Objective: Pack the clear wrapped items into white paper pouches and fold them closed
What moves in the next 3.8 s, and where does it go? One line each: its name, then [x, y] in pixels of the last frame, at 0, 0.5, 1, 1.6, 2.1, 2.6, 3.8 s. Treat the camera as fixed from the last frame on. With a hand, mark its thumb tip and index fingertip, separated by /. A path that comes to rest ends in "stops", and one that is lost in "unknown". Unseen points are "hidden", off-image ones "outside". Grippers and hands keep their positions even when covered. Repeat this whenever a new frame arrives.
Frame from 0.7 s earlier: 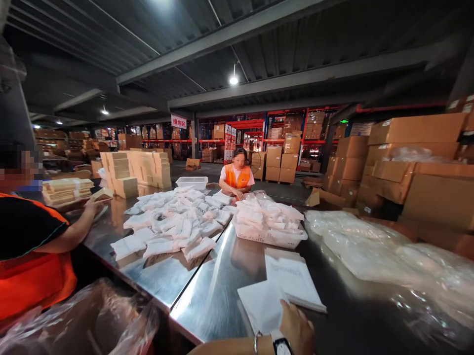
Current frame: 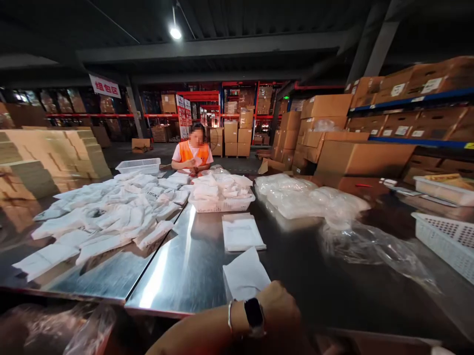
white paper pouch: [247, 276] [251, 273] [251, 268] [251, 272] [252, 276] [242, 286] [234, 300]
left hand: [291, 318]/[286, 320] [229, 292]/[220, 266] [235, 296]/[230, 272] [237, 292]/[224, 273] [229, 297]/[221, 269] [214, 288]/[225, 279] [216, 306]/[227, 299]

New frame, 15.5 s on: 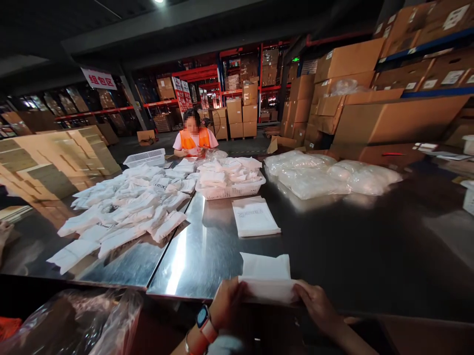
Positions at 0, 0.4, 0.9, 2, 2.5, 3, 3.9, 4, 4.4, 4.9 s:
white paper pouch: [267, 278] [267, 277] [264, 271] [253, 251] [251, 258] hidden hidden hidden hidden hidden
plastic bag of clear items: [310, 182] [310, 182] [310, 182] [310, 182] [310, 182] [310, 182] [309, 179] [311, 182] [309, 205] [310, 200]
left hand: [244, 277]/[252, 285] [241, 263]/[245, 277] unknown
right hand: [295, 284]/[290, 296] [288, 268]/[292, 286] [283, 259]/[287, 263] [256, 262]/[253, 238] unknown

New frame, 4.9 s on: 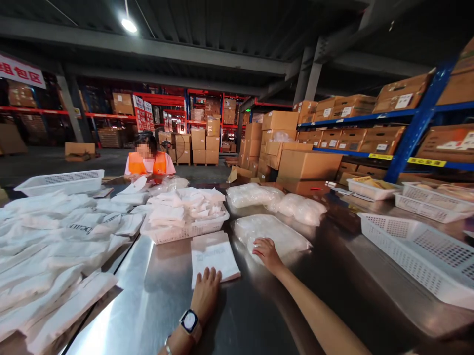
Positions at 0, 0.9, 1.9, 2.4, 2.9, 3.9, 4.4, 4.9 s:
plastic bag of clear items: [270, 237] [264, 227] [267, 228] [266, 231] [266, 234] [268, 235] [265, 235] [269, 236]
left hand: [212, 283]/[221, 272] [215, 282]/[224, 270] [213, 286]/[220, 272] [213, 285]/[221, 272] [205, 278]/[215, 268] [201, 267]/[208, 264] unknown
right hand: [253, 251]/[252, 253] [276, 237]/[275, 237] [262, 245]/[258, 237] unknown

